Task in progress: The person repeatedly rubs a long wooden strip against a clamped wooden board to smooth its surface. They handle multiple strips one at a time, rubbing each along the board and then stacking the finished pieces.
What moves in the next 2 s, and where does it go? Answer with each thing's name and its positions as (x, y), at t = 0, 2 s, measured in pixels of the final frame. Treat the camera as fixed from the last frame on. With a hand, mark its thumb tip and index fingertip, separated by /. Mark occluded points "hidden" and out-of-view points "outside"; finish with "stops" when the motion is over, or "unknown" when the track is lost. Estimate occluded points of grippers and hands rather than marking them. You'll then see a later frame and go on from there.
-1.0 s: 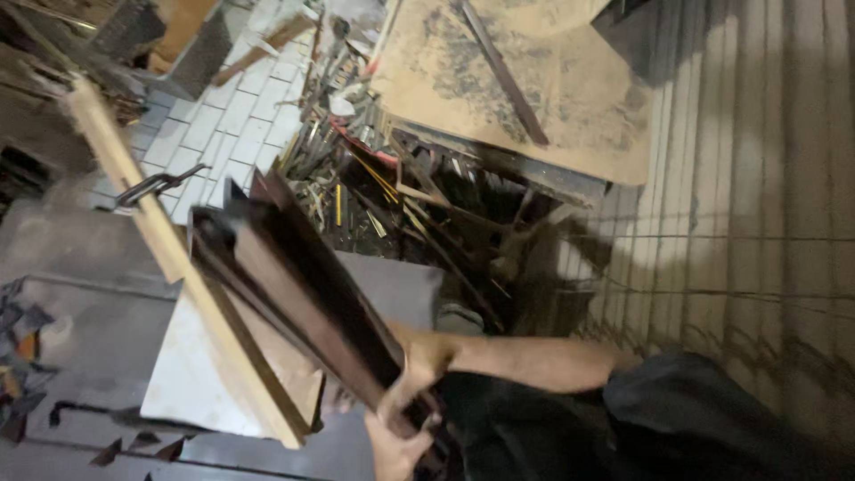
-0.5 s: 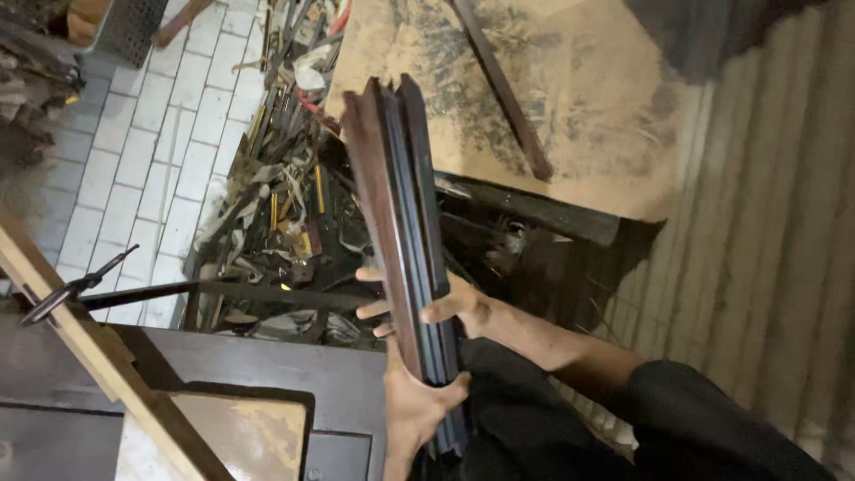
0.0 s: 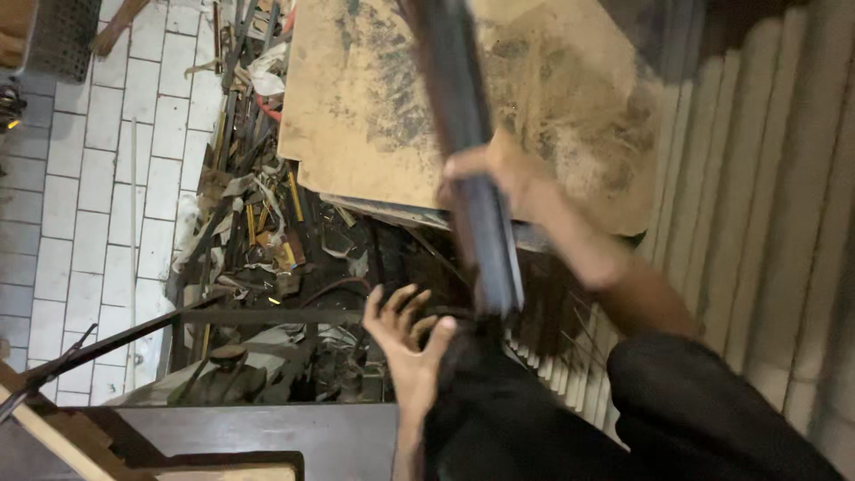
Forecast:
left hand: (447, 323)/(378, 290) outside
right hand: (452, 174)/(464, 123) (339, 202)/(338, 160)

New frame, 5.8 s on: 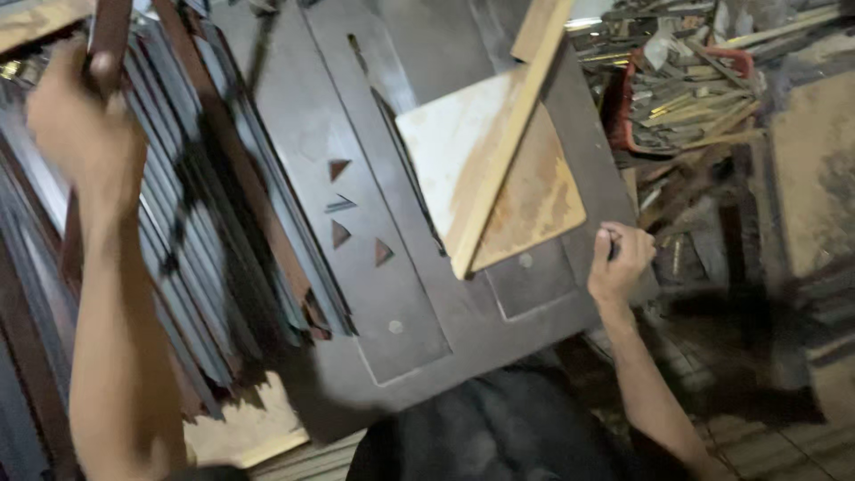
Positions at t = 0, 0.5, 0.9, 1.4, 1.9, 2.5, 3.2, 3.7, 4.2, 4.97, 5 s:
wooden jig board with clamped fence: (492, 171) (486, 176) (499, 207) (497, 211) (466, 126) (501, 198) (501, 198) (493, 202) (473, 138) (499, 196) (499, 196)
dark brown wooden strip: (96, 94) (390, 307) (462, 268) (504, 170) (456, 96) (541, 294) (544, 322) stops
dark brown wooden strip: hidden hidden hidden hidden hidden hidden (279, 211) (492, 177) (457, 128) (538, 275) (536, 287)
left hand: (95, 69)/(98, 63) (378, 331)/(366, 320) (454, 280)/(442, 270) (451, 294)/(439, 285) (324, 255)/(270, 244) (290, 250)/(226, 259) (346, 323)/(334, 339) (440, 300)/(427, 295) (379, 271)/(364, 282) (252, 292)/(226, 302) (259, 291)/(230, 301)
right hand: (598, 228)/(604, 221) (497, 185)/(484, 171) (475, 278)/(454, 244) (508, 216)/(488, 184) (455, 130)/(442, 125) (504, 324)/(488, 326) (516, 275)/(505, 244) (482, 183)/(488, 175) (463, 157)/(456, 152) (496, 304)/(483, 308) (500, 314)/(484, 316)

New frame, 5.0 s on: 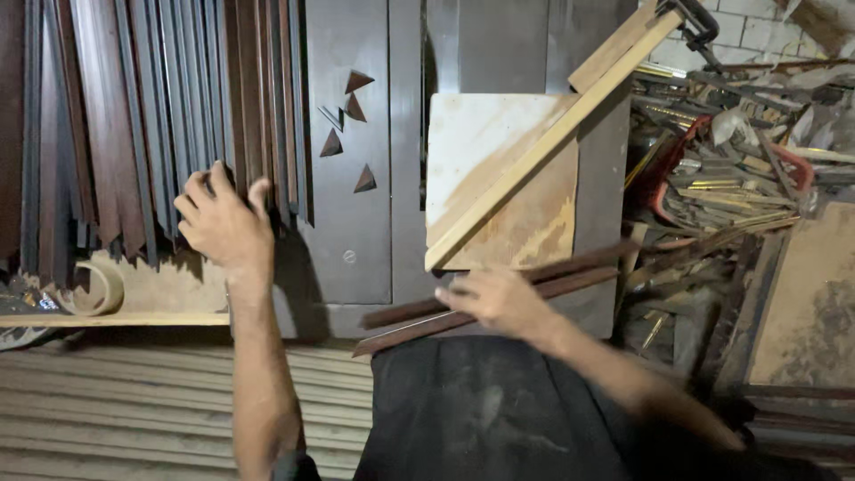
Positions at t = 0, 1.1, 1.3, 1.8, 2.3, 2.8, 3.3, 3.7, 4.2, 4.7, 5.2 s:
wooden jig board with clamped fence: (502, 182) (492, 191) (496, 190) (502, 69) (504, 178) (504, 178) (498, 187) (505, 129) (507, 176) (507, 176) (503, 184)
dark brown wooden strip: (501, 286) (489, 307) (489, 307) (489, 307) (489, 307) (489, 307) (489, 307) (489, 307) (489, 307) hidden hidden
dark brown wooden strip: (246, 87) (507, 157) (523, 151) (489, 48) (515, 179) (492, 308) (492, 308) (492, 308) (492, 308) hidden hidden
dark brown wooden strip: hidden hidden hidden hidden (300, 49) (484, 191) (523, 145) (515, 120) (537, 141) (507, 292) (507, 292)
dark brown wooden strip: hidden hidden hidden hidden hidden hidden hidden hidden (305, 64) (512, 192) (520, 153)
left hand: (243, 176)/(212, 173) (412, 252)/(400, 244) (424, 246)/(413, 243) (313, 165)/(278, 151) (302, 176)/(274, 154) (417, 252)/(407, 241) (423, 244)/(417, 233) (396, 226)/(389, 216) (295, 185)/(272, 172) (410, 270)/(402, 256) (416, 260)/(406, 247)
right hand: (456, 294)/(440, 289) (492, 161)/(493, 158) (508, 174)/(512, 154) (496, 76)/(477, 60) (473, 222)/(474, 224) (437, 227)/(444, 211) (528, 134)/(529, 133) (478, 155)/(462, 137) (490, 198)/(483, 185) (434, 266)/(434, 245) (513, 157)/(521, 145)

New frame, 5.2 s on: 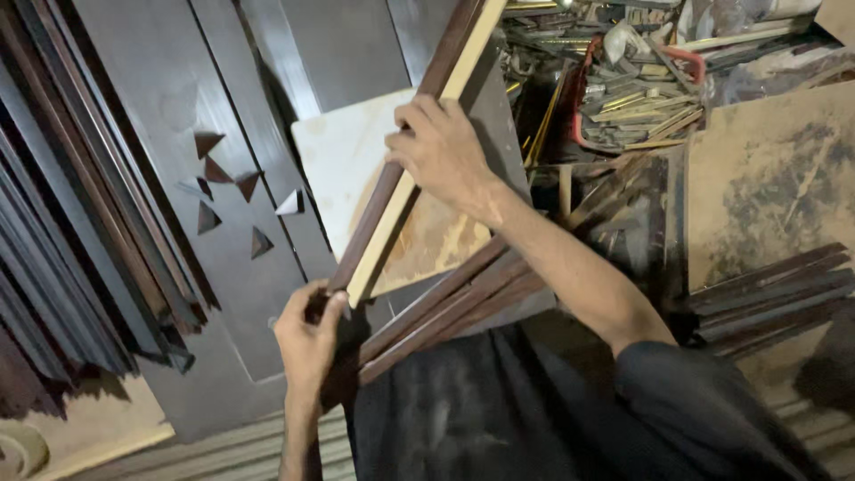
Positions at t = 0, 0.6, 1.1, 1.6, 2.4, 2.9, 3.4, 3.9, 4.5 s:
wooden jig board with clamped fence: (390, 195) (390, 194) (387, 169) (394, 186) (393, 188) (362, 94) (394, 196) stops
dark brown wooden strip: (401, 154) (409, 155) (406, 111) (422, 311) hidden hidden hidden hidden hidden
dark brown wooden strip: hidden hidden (91, 162) (105, 184) (411, 137) (369, 63) (425, 268) hidden hidden
dark brown wooden strip: hidden hidden hidden hidden hidden hidden (102, 166) (181, 209) (408, 149)
left hand: (336, 293)/(323, 282) (345, 276)/(337, 271) (196, 262)/(154, 257) (198, 309)/(179, 314) (352, 255)/(340, 261) (194, 258)/(121, 252) (166, 273)/(116, 282) (244, 338)/(227, 335) (343, 277)/(334, 276)
right hand: (394, 162)/(397, 147) (404, 248)/(377, 208) (387, 179)/(361, 163) (383, 324)/(368, 319) (409, 186)/(385, 162) (363, 124)/(344, 119) (388, 285)/(377, 289) (356, 290)/(341, 255) (397, 166)/(403, 157)

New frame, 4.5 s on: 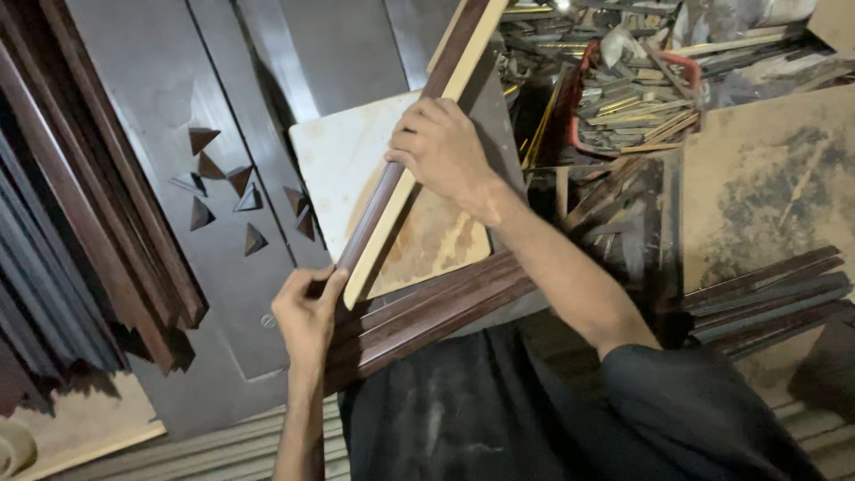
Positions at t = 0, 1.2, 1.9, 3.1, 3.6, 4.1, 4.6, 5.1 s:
wooden jig board with clamped fence: (390, 198) (391, 184) (388, 192) (386, 194) (386, 194) (381, 191) (381, 171) (386, 178)
dark brown wooden strip: (403, 147) (421, 293) hidden hidden hidden hidden hidden hidden
dark brown wooden strip: hidden (92, 190) (399, 144) (436, 264) (414, 313) (414, 313) (414, 313) hidden
dark brown wooden strip: hidden hidden hidden (0, 227) (376, 161) (402, 151) (401, 111) (420, 314)
dark brown wooden strip: hidden hidden hidden hidden hidden hidden (151, 170) (195, 204)
left hand: (337, 275)/(328, 274) (177, 292)/(136, 307) (329, 282)/(319, 278) (158, 318)/(129, 325) (320, 295)/(306, 286) (338, 272)/(329, 270) (186, 272)/(163, 273) (229, 318)/(174, 314)
right hand: (392, 164)/(398, 155) (374, 321)/(357, 320) (389, 158)/(388, 155) (377, 291)/(357, 299) (357, 197)/(358, 189) (385, 232)/(355, 208) (389, 189)/(351, 173) (374, 330)/(350, 317)

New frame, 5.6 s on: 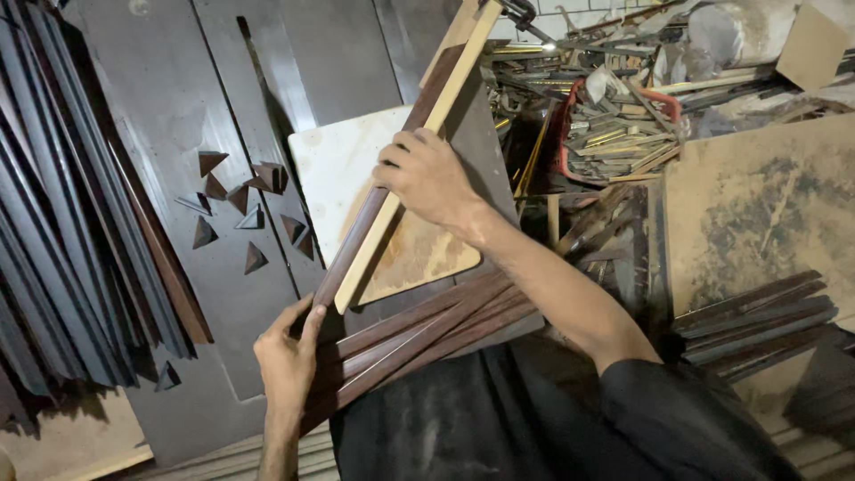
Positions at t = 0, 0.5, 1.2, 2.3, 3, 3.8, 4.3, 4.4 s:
wooden jig board with clamped fence: (385, 207) (384, 191) (388, 205) (385, 216) (358, 115) (388, 206) (386, 212) (385, 213)
dark brown wooden strip: (385, 180) (393, 155) (402, 184) hidden hidden hidden hidden hidden
dark brown wooden strip: hidden hidden (104, 165) (391, 178) (337, 101) (421, 326) hidden hidden
dark brown wooden strip: hidden hidden hidden hidden hidden (233, 244) (396, 182) (403, 163)
left hand: (319, 301)/(308, 293) (307, 290)/(302, 283) (186, 270)/(167, 279) (327, 303)/(318, 299) (188, 280)/(148, 274) (256, 334)/(234, 331) (328, 299)/(317, 295) (335, 287)/(325, 288)
right hand: (384, 177)/(383, 175) (376, 206)/(346, 206) (387, 238)/(383, 235) (386, 198)/(378, 188) (350, 134)/(336, 126) (364, 351)/(338, 333) (376, 201)/(380, 195) (384, 195)/(383, 187)

